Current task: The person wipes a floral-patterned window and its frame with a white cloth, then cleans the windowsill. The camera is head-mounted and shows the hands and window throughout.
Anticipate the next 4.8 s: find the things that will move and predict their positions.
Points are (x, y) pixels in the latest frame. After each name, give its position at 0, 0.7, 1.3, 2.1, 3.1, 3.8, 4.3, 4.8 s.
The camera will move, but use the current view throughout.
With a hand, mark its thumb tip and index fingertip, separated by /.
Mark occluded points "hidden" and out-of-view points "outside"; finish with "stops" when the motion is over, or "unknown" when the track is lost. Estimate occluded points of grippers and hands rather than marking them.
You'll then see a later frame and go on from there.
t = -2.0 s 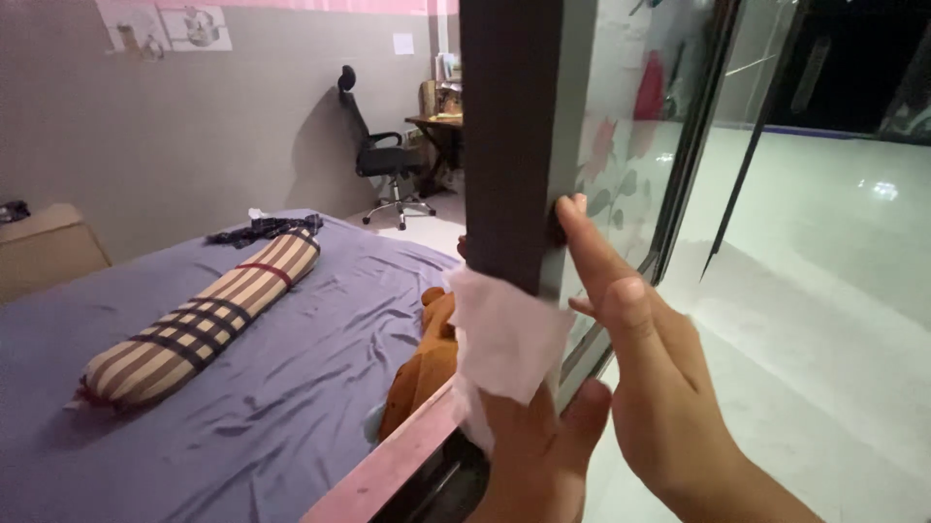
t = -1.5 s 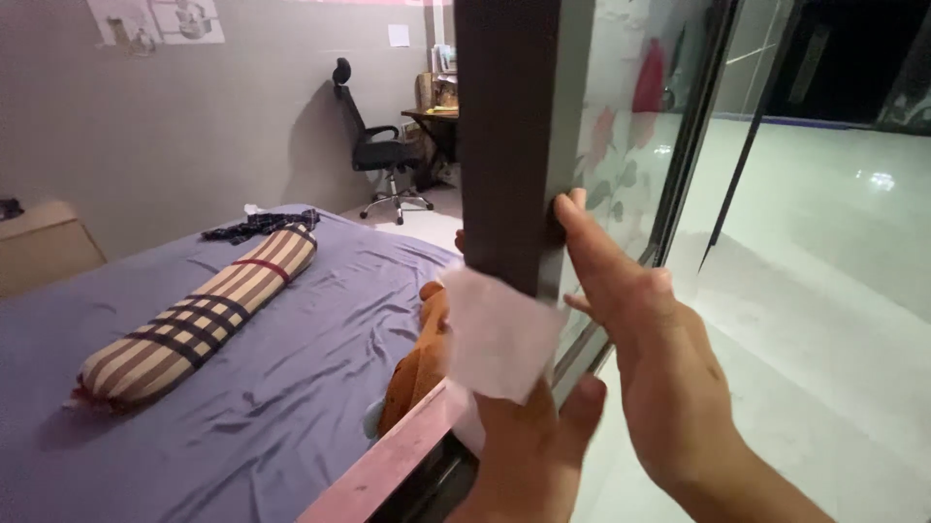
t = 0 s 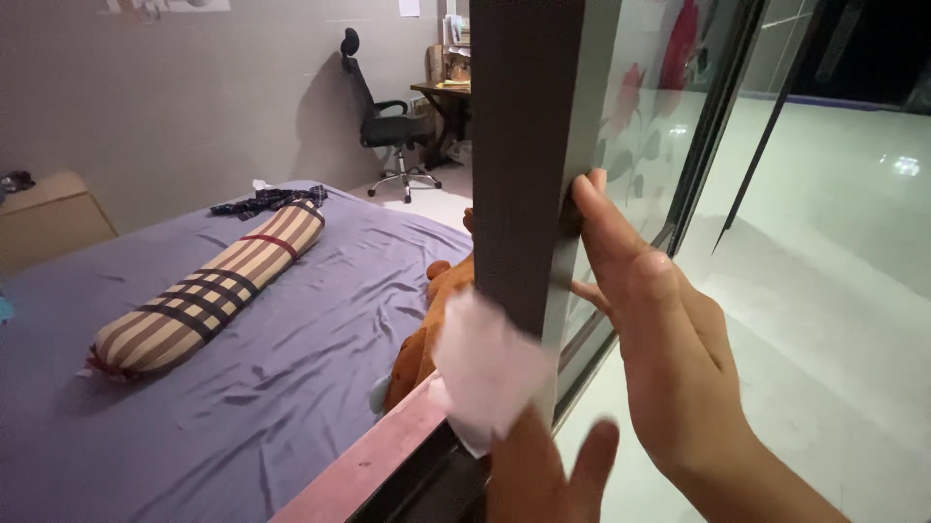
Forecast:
white cloth: (486, 366) (507, 321) (527, 260) (532, 384) (581, 237) (616, 119) (582, 231) (658, 216)
left hand: (614, 375)/(546, 266) (623, 355)/(601, 318) (630, 373)/(582, 277) (638, 452)/(567, 369) (713, 309)/(701, 266) (752, 203)/(700, 125) (669, 350)/(663, 259) (619, 247)/(649, 133)
right hand: (652, 256)/(578, 187) (654, 282)/(584, 185) (670, 266)/(583, 195) (688, 259)/(588, 201) (702, 249)/(624, 314) (726, 241)/(617, 223) (627, 273)/(723, 161) (755, 139)/(746, 113)

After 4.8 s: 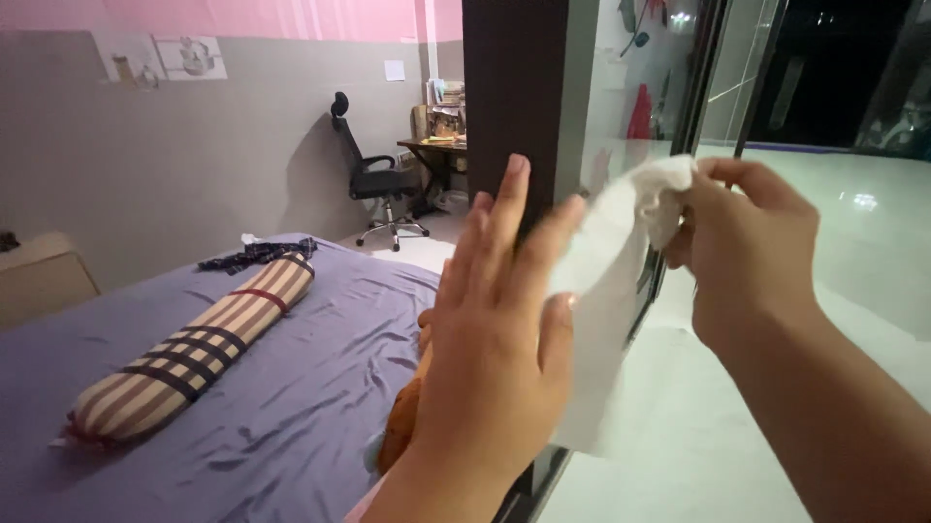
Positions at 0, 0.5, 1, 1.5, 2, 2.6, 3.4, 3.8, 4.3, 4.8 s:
white cloth: (611, 269) (641, 132) (428, 97) (594, 93) (648, 97) (673, 110) (648, 178) (461, 337) (606, 315) (495, 429)
left hand: (561, 310)/(574, 207) (587, 256)/(489, 179) (384, 240)/(364, 203) (189, 333)/(208, 297) (188, 310)/(181, 269) (230, 297)/(219, 265) (207, 311)/(196, 269) (262, 409)/(198, 330) (293, 434)/(231, 356) (313, 504)/(270, 416)
right hand: (689, 196)/(681, 172) (664, 119)/(686, 107) (376, 191)/(389, 45) (506, 133)/(551, 63) (597, 116)/(628, 67) (626, 132)/(652, 85) (612, 187)/(625, 151) outside/(376, 413) (615, 278)/(581, 268) (399, 488)/(439, 420)

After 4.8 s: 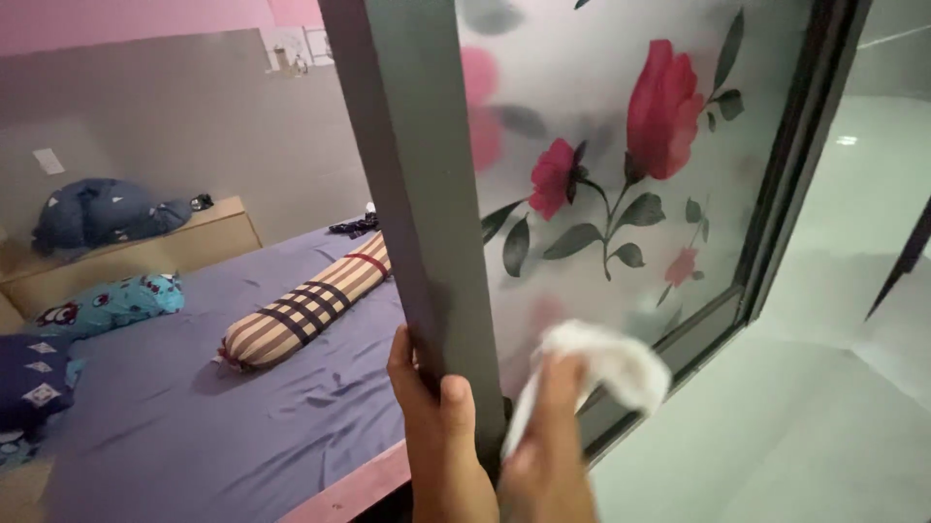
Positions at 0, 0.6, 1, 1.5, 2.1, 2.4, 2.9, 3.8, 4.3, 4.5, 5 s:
white cloth: (596, 370) (594, 372) (707, 298) (662, 248) (579, 250) (755, 171) (777, 70) (799, 201) (882, 39) (908, 217) (920, 164)
left hand: (454, 383)/(416, 329) (448, 379)/(415, 329) (453, 378)/(415, 328) (455, 386)/(422, 334) (396, 200)/(356, 169) (433, 196)/(392, 171) (450, 199)/(415, 180) (420, 117)/(363, 89) (520, 61)/(458, 86) (561, 44)/(517, 97) (577, 55)/(519, 86)
right hand: (509, 404)/(546, 355) (534, 436)/(569, 356) (766, 213)/(754, 222) (598, 319)/(614, 244) (598, 302)/(562, 275) (817, 147)/(768, 110) (697, 137)/(732, 61) (739, 197)/(767, 169) (818, 75)/(841, 27) (822, 247)/(858, 206) (854, 218)/(882, 146)

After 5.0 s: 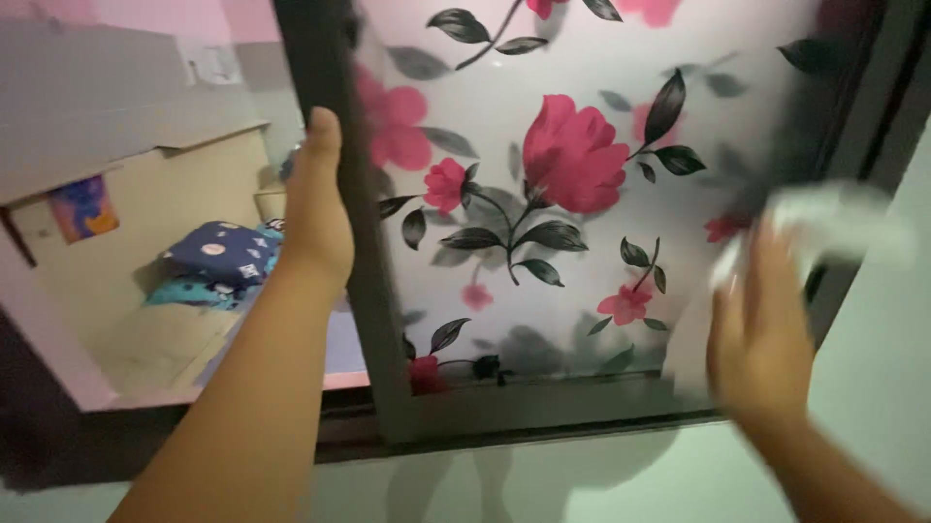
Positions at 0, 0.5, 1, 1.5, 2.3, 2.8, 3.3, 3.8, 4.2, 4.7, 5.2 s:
white cloth: (800, 247) (733, 102) (704, 281) (688, 336) (676, 259) (613, 341) (561, 360) (453, 373) (683, 366) (630, 350) (513, 392)
left hand: (312, 124)/(358, 134) (288, 154)/(333, 181) (287, 162)/(323, 181) (273, 163)/(321, 184) (268, 157)/(322, 174) (282, 162)/(333, 184) (283, 166)/(327, 199) (313, 221)/(347, 237) (344, 320)/(371, 322) (343, 319)/(363, 321) (331, 317)/(342, 317)
right hand: (725, 291)/(765, 221) (663, 154)/(699, 75) (644, 309)/(686, 260) (622, 363)/(669, 306) (594, 303)/(624, 235) (566, 382)/(579, 317) (514, 400)/(523, 334) (433, 432)/(418, 372) (652, 370)/(676, 322) (570, 383)/(607, 321) (479, 452)/(481, 369)

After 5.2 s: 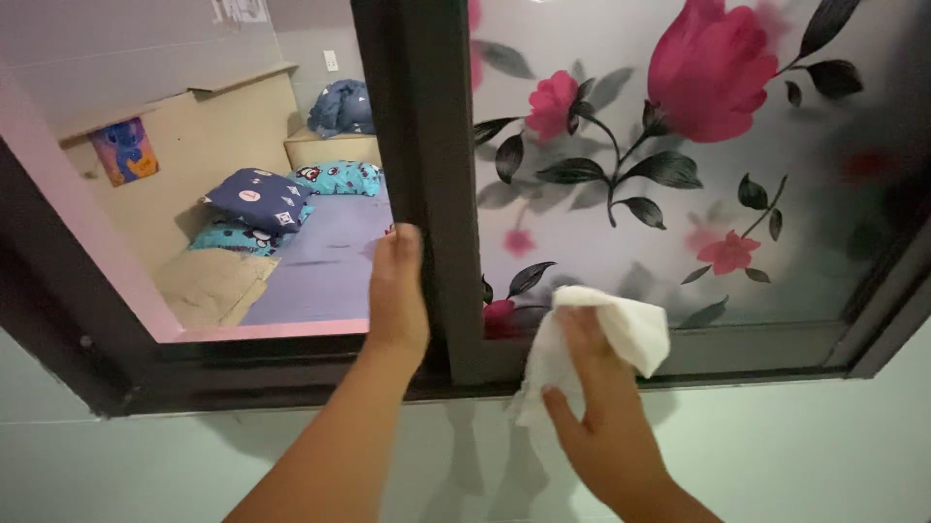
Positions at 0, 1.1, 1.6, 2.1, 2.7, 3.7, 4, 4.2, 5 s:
white cloth: (599, 341) (794, 339) (757, 335) (766, 283) (702, 314) (804, 331) (847, 336) (859, 332) (864, 334)
sliding window panel with large pink rose: (691, 153) (846, 138) (658, 136) (439, 146) (381, 152) (225, 164) (229, 155) stops
sliding window panel with gray and pink flowers: (400, 145) (432, 145) (432, 145) (510, 145) (618, 144) (616, 141) (641, 130) (654, 131) (670, 127)
left hand: (414, 234)/(421, 237) (584, 286)/(518, 242) (435, 293)/(386, 248) (256, 300)/(213, 276) (188, 308)/(116, 287) (599, 258)/(581, 173) (606, 253)/(588, 177) stops
right hand: (553, 394)/(566, 312) (829, 307)/(890, 269) (802, 296)/(851, 259) (764, 339)/(760, 291) (698, 169)/(733, 154) (790, 199)/(854, 165) (849, 196)/(913, 164) (871, 193)/outside (886, 187)/outside

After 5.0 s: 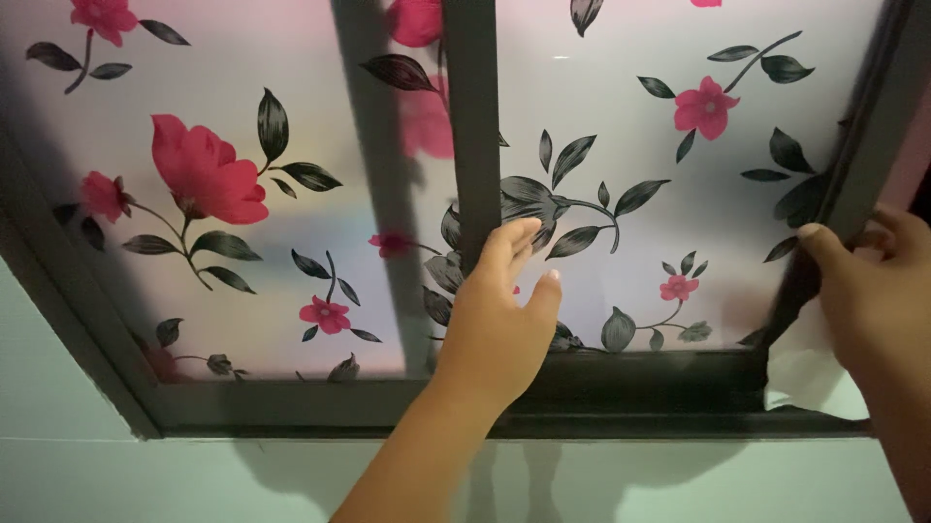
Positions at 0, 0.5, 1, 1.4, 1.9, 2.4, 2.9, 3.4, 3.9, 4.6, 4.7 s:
white cloth: (807, 370) (811, 365) (816, 373) (817, 375) (828, 374) (834, 375) (822, 369) (834, 371) (843, 372) stops
sliding window panel with gray and pink flowers: (611, 182) (626, 181) (643, 178) (646, 179) (648, 179) (649, 177) (661, 175) (655, 176) (666, 175) stops
right hand: (818, 236)/(879, 218) (837, 235)/(896, 219) (850, 240)/(893, 236) (851, 241)/(888, 237) (845, 245)/(852, 246) (850, 244)/(864, 245) (870, 246)/(872, 241) (858, 245)/(875, 241) (867, 248)/(881, 254) stops

